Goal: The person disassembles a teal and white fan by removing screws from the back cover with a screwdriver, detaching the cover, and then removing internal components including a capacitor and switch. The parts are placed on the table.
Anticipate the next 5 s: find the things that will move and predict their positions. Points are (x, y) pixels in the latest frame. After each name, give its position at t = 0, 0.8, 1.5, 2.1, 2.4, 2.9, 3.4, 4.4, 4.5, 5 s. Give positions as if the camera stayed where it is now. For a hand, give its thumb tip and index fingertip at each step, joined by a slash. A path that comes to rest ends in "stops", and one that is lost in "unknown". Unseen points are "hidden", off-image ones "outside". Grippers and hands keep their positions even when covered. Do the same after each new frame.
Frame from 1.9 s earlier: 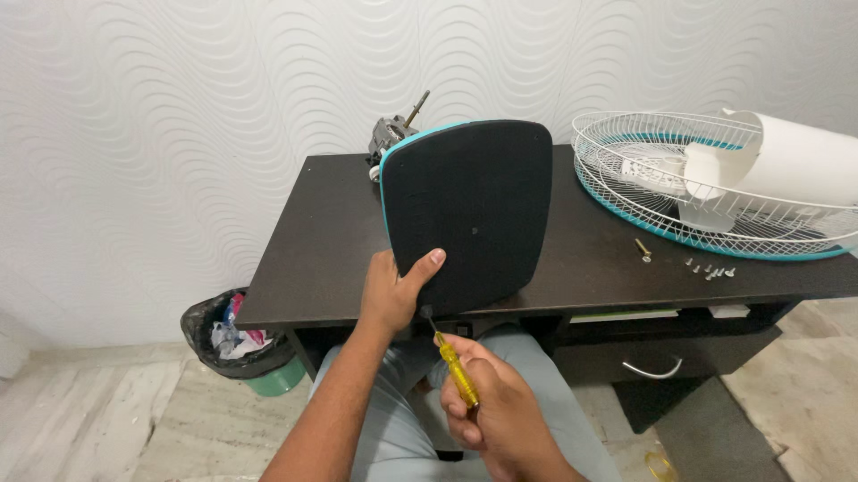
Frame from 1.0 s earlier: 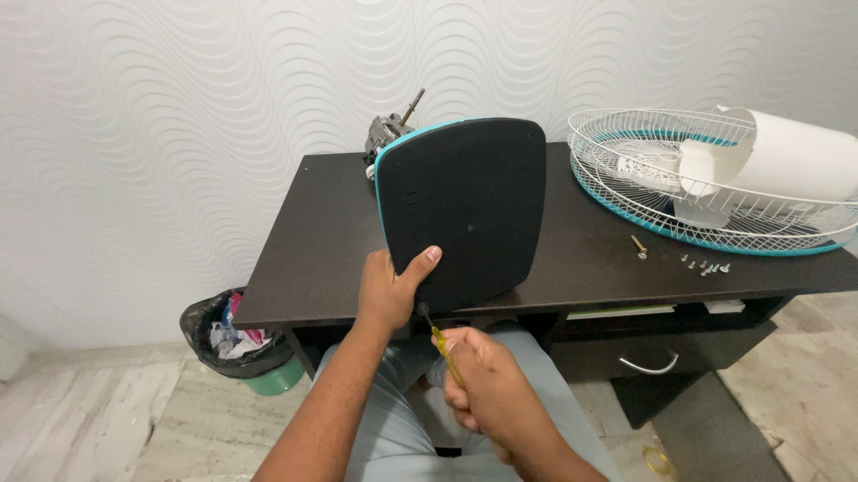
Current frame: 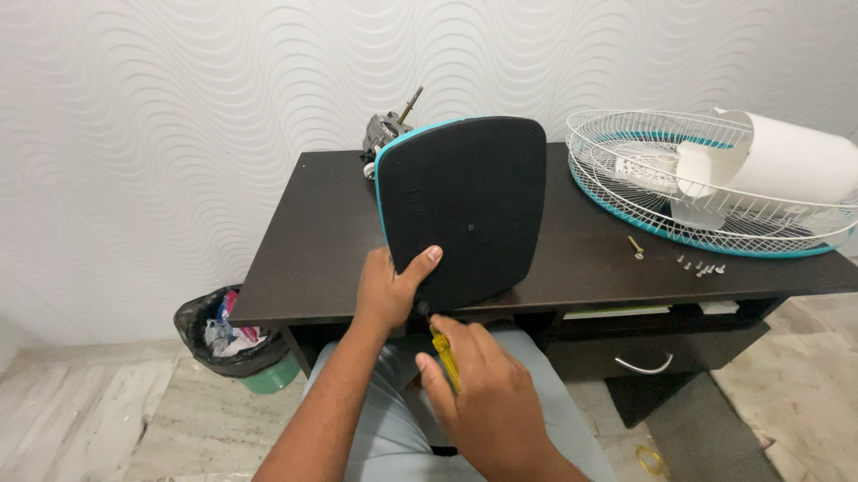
teal fan stand with motor: (405, 135) (399, 131) (398, 128) (398, 128) (398, 128) (401, 131) (436, 178) (476, 166) (475, 166) (467, 180)
black base cover: (463, 213) (459, 200) (457, 196) (456, 195) (457, 196) (468, 193) (505, 176) (536, 188) stops
yellow screwdriver: (444, 351) (456, 324) (459, 316) (448, 312) (458, 321) (462, 316) (481, 295) (530, 232) (533, 231) (581, 239)
black rubber foot with screw: (422, 308) (422, 308) (422, 308) (422, 308) (422, 308) (422, 308) (422, 308) (493, 188) (495, 186) (520, 213)
left hand: (436, 249)/(433, 260) (439, 237)/(425, 245) (439, 237)/(423, 247) (439, 237)/(422, 245) (440, 237)/(421, 246) (437, 249)/(419, 238) (431, 248)/(415, 216) (478, 207)/(483, 184) (482, 206)/(483, 184) (502, 230)/(500, 206)
right hand: (423, 361)/(441, 329) (448, 328)/(455, 318) (449, 320)/(462, 320) (451, 332)/(447, 319) (446, 324)/(456, 311) (453, 321)/(458, 306) (463, 294)/(467, 275) (518, 224)/(523, 210) (526, 230)/(531, 217) (573, 256)/(589, 234)

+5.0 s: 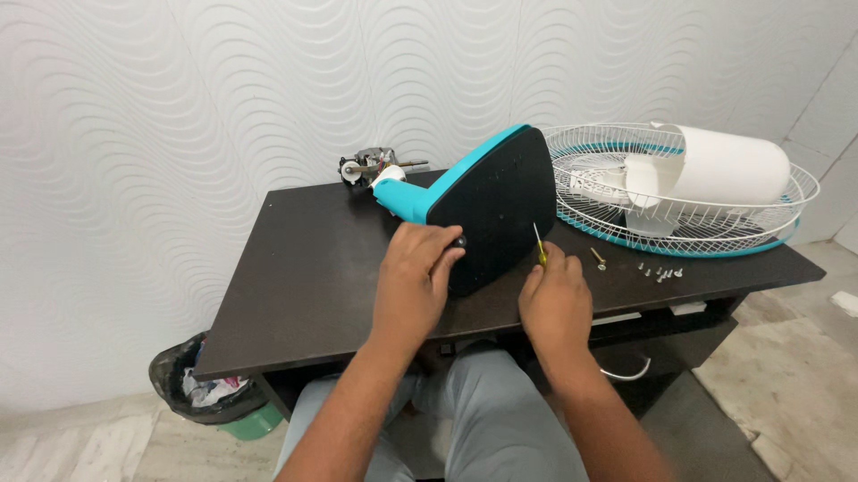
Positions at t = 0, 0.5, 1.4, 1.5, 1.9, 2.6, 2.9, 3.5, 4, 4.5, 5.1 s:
yellow screwdriver: (542, 252) (537, 257) (528, 266) stops
black rubber foot with screw: (460, 241) hidden hidden hidden hidden hidden (478, 297) (528, 288) (573, 279) (624, 279) (677, 279)
left hand: (461, 252)/(456, 229) (478, 310)/(477, 293) (464, 312)/(466, 282) (466, 308)/(470, 284) (457, 300)/(472, 289) (457, 305)/(468, 286) (467, 304)/(467, 290) (463, 306)/(469, 298) (464, 305)/(464, 294) (452, 299)/(455, 293) (452, 298)/(457, 293)
right hand: (537, 269)/(550, 246) (547, 296)/(579, 243) (467, 312)/(467, 297) (470, 311)/(466, 296) (476, 311)/(470, 296) (479, 307)/(480, 300) (486, 295)/(483, 295) (474, 308)/(477, 298) (577, 280)/(582, 275) (694, 284)/(698, 280) (684, 280)/(686, 275)

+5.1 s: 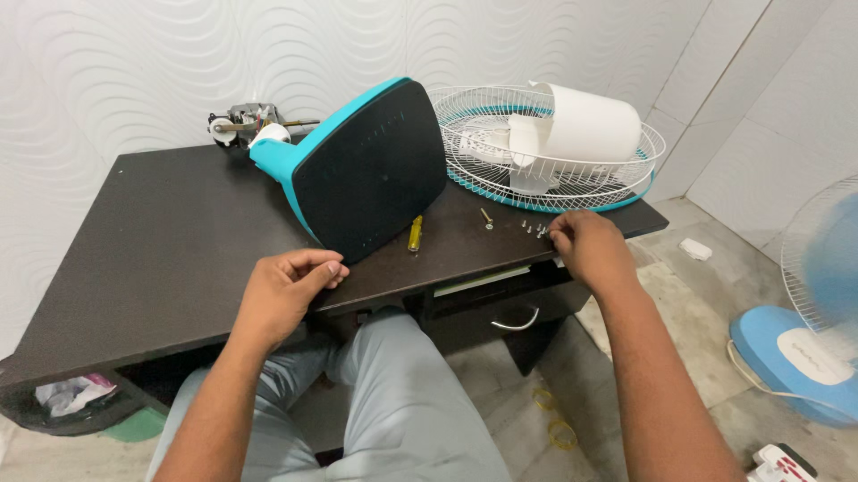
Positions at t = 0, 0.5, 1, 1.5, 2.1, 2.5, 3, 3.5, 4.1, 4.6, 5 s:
teal fan stand with motor: (291, 165) (291, 165) (291, 165) (282, 166) (282, 157) (283, 152) (261, 146) (251, 142) (253, 157) (252, 168) (247, 174)
black base cover: (371, 171) (371, 171) (371, 171) (362, 182) (346, 187) (332, 199) (277, 225) (279, 222) (283, 229) (291, 228) (303, 225)
left hand: (333, 267)/(340, 261) (332, 265)/(340, 261) (324, 264)/(318, 264) (323, 252)/(290, 229) (327, 234)/(302, 204) (304, 235)/(290, 211) (239, 257)/(207, 236) (237, 253)/(199, 224) (152, 240)/(212, 222) (157, 246)/(202, 216) (167, 244)/(196, 213)
right hand: (554, 235)/(556, 230) (559, 230)/(566, 216) (417, 214)/(445, 190) (379, 215)/(437, 167) (375, 221)/(427, 175) (381, 220)/(419, 187) (378, 236)/(389, 233) (372, 238)/(383, 223) (377, 236)/(389, 232) (378, 234)/(382, 226) (385, 225)/(385, 215)

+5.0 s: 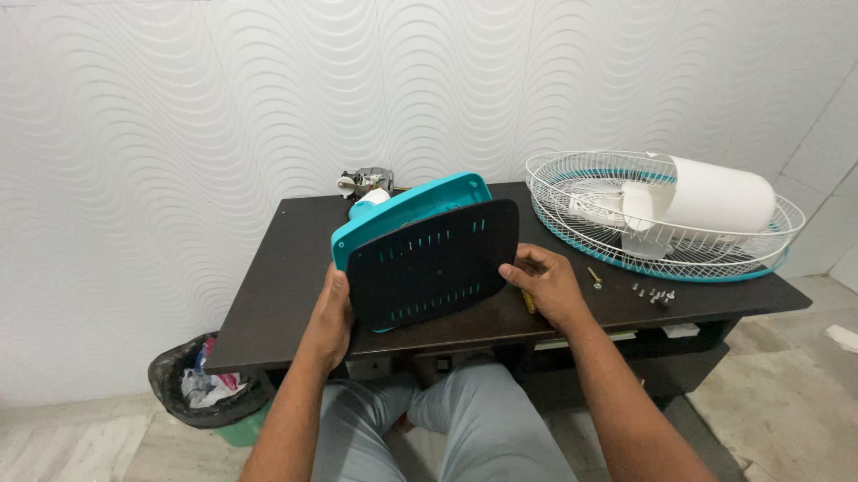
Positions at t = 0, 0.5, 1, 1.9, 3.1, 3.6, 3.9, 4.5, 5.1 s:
teal fan stand with motor: (399, 220) (403, 220) (390, 267) (415, 250) stops
black base cover: (433, 265) (445, 257) (475, 229) (544, 157) (609, 183) stops
yellow screwdriver: (528, 300) (528, 300) (528, 300) (528, 300) (524, 291) (487, 320) (438, 332) (442, 325) (445, 324)
left hand: (338, 271)/(349, 247) (351, 269)/(357, 247) (344, 264)/(353, 250) (371, 272)/(360, 263) (362, 279)/(355, 261) (363, 282)/(350, 266) (363, 284)/(353, 264) (363, 285)/(352, 265) (365, 288)/(358, 269)
right hand: (502, 271)/(502, 262) (522, 259)/(523, 254) (559, 234)/(555, 225) (574, 165)/(579, 156) (519, 291)/(529, 285) (486, 325)/(485, 315) (437, 337)/(434, 315) (455, 313)/(430, 305) (460, 314)/(431, 306)

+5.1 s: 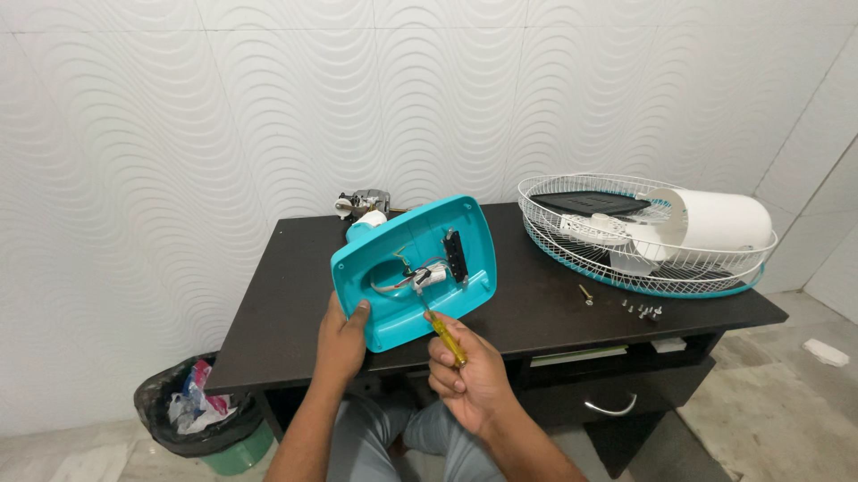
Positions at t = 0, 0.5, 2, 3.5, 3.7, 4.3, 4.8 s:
left hand: (363, 301)/(356, 283) (365, 317)/(364, 287) (361, 323)/(355, 282) stops
right hand: (455, 325)/(427, 318) (454, 324)/(428, 317) (435, 326)/(440, 323) (424, 321)/(432, 307) (427, 317)/(438, 309) (431, 317)/(446, 313) (429, 315)/(442, 315)

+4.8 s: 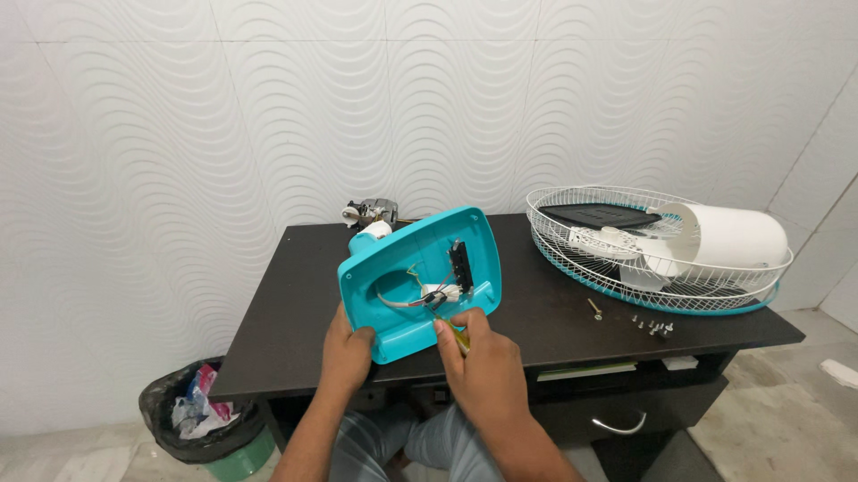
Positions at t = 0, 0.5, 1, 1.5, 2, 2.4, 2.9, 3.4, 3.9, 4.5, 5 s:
yellow screwdriver: (459, 335) (460, 339) (454, 337) (454, 341) (458, 344) (458, 342) (458, 338) (456, 339) (463, 339) (461, 337) (484, 348)
white capacitor with wires: (442, 293) (442, 293) (442, 293) (442, 293) (442, 293) (442, 293) (442, 293) (426, 328) (432, 328) stops
left hand: (369, 332)/(365, 295) (368, 333)/(366, 297) (369, 332)/(365, 292) (369, 331)/(365, 294) (368, 332)/(361, 290) (367, 333)/(360, 290) (402, 353)/(392, 350) (413, 329)/(415, 310) (426, 315)/(428, 304) (416, 313)/(428, 304) (417, 312)/(426, 304)
right hand: (440, 328)/(453, 328) (439, 330)/(454, 329) (438, 332)/(448, 322) (438, 336)/(447, 324) (444, 341)/(446, 330) (443, 336)/(450, 326) (440, 334)/(452, 326) (444, 339)/(447, 325) (447, 330)/(459, 327) (444, 333)/(452, 325) (465, 328)/(468, 332)

